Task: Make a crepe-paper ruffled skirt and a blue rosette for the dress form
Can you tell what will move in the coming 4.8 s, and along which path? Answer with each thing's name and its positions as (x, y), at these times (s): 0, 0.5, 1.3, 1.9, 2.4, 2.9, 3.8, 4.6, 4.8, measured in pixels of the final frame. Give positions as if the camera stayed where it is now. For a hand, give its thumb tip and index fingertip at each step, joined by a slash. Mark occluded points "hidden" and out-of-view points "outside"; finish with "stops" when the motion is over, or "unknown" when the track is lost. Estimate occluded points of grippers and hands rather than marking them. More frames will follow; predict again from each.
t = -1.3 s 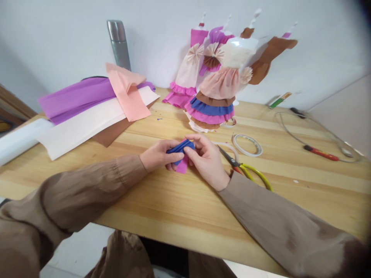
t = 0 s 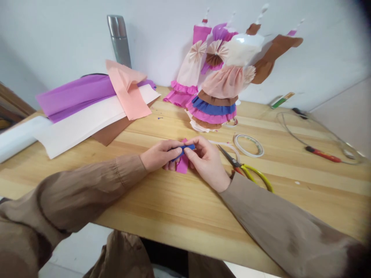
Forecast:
left hand: (187, 150)/(188, 155) (184, 157)/(191, 143) (184, 161)/(183, 157) (190, 150)/(178, 159) (188, 148)/(175, 159) (186, 155)/(184, 138) (182, 153)/(186, 157) (186, 166)/(185, 146) (182, 156)/(183, 151)
right hand: (183, 149)/(186, 147) (183, 152)/(184, 137) (184, 151)/(182, 149) (183, 151)/(180, 147) (183, 153)/(180, 153) (186, 150)/(185, 153) (181, 153)/(182, 151) (184, 152)/(183, 154) (184, 151)/(183, 154)

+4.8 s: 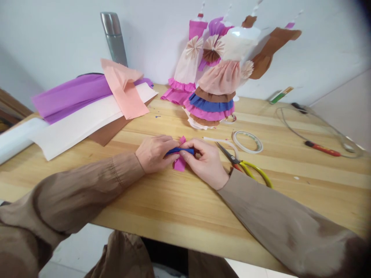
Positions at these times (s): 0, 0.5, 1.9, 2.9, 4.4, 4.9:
pleated blue crepe paper: (182, 151) (183, 146) (181, 141) (184, 155) (188, 159) (188, 158)
left hand: (180, 154)/(181, 149) (174, 145)/(177, 146) (171, 141)/(170, 148) (176, 148)/(177, 155) (178, 154)/(182, 154) (179, 156)/(180, 158)
right hand: (181, 150)/(181, 153) (181, 149)/(180, 142) (181, 151)/(184, 161) (187, 145)/(189, 154) (177, 166)/(177, 147) (186, 158)/(183, 160)

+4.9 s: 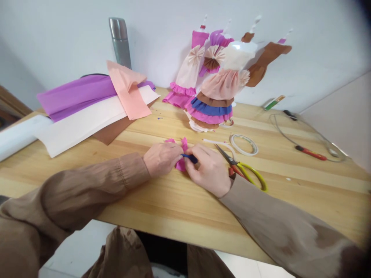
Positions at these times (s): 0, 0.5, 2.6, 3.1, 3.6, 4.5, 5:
pleated blue crepe paper: (190, 158) (191, 152) (190, 159) (197, 163) (195, 155) (195, 164) (197, 165)
red and yellow scissors: (240, 167) (240, 167) (246, 169) (221, 170) stops
white tape roll: (244, 144) (244, 144) (244, 144) (244, 144) (243, 134) (203, 153) (205, 161)
left hand: (182, 155)/(182, 157) (183, 159)/(185, 145) (183, 156)/(184, 159) (186, 158)/(193, 161) (184, 153)/(194, 152) (185, 157)/(185, 161) (195, 166)/(187, 173)
right hand: (188, 157)/(185, 159) (194, 154)/(195, 158) (238, 163)/(250, 170) (223, 154)/(224, 157) (243, 143)/(243, 146) (215, 165)/(213, 166) (216, 168)/(214, 166)

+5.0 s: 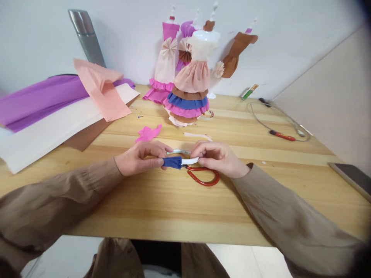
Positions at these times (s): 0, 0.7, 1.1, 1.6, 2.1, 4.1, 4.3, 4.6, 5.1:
pleated blue crepe paper: (172, 162) (170, 149) (171, 151) (167, 142) (166, 144) (127, 102) (128, 104) (131, 106) (138, 108)
white tape roll: (182, 157) (179, 140) (178, 140) (173, 134) (172, 135) (118, 96) (120, 97) (123, 99) (131, 100)
white tape backing strip: (199, 135) hidden hidden (215, 132) (208, 128) stops
left hand: (169, 164)/(165, 172) (166, 153)/(167, 162) (168, 154)/(168, 164) (161, 146)/(164, 153) (162, 148)/(164, 156) (123, 111)/(129, 119) (125, 113)/(130, 120) (127, 114)/(134, 120) (133, 116)/(139, 121)
right hand: (193, 162)/(192, 160) (189, 154)/(186, 151) (192, 147)/(196, 153) (216, 132)/(211, 134) (202, 141)/(200, 140) unknown

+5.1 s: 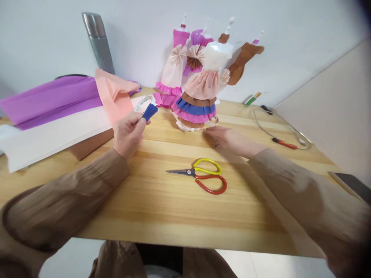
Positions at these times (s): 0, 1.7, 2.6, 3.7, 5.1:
pleated blue crepe paper: (150, 112) (139, 103) (153, 115) (160, 121) (189, 164)
white tape roll: (145, 105) (131, 95) (147, 104) (153, 112) (183, 136)
left hand: (145, 120)/(150, 125) (134, 112)/(142, 120) (147, 123)/(152, 129) (155, 128)/(159, 135) (178, 163)/(183, 167)
right hand: (215, 139)/(200, 134) (175, 169)/(163, 166) (231, 152)/(220, 152) (224, 160)/(214, 159) (209, 144)/(201, 142)

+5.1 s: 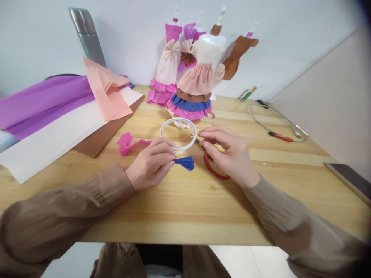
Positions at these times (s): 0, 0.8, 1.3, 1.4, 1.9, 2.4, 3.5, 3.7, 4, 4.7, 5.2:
pleated blue crepe paper: (185, 162) (178, 150) (173, 143) (173, 142) (172, 142) (173, 144) (167, 139) (167, 139) (168, 137) (170, 149) hidden
white tape roll: (178, 134) (180, 147) (181, 150) (181, 151) (179, 150) (177, 148) (184, 152) (183, 152) (183, 148) (183, 134) (176, 139)
left hand: (173, 161)/(179, 165) (171, 154)/(176, 160) (165, 147)/(167, 155) (165, 146)/(167, 155) (167, 146)/(169, 155) (170, 149)/(171, 156) (160, 143)/(163, 151) (160, 143)/(162, 152) (161, 141)/(162, 149) (165, 151)/(161, 156) unknown
right hand: (205, 141)/(197, 139) (187, 157)/(183, 156) (182, 160)/(180, 162) (179, 161)/(180, 164) (173, 165)/(176, 164) (177, 164)/(177, 162) (181, 158)/(182, 161) (178, 159)/(181, 166) (175, 157)/(181, 164) (176, 150)/(180, 154) (177, 148)/(180, 151)

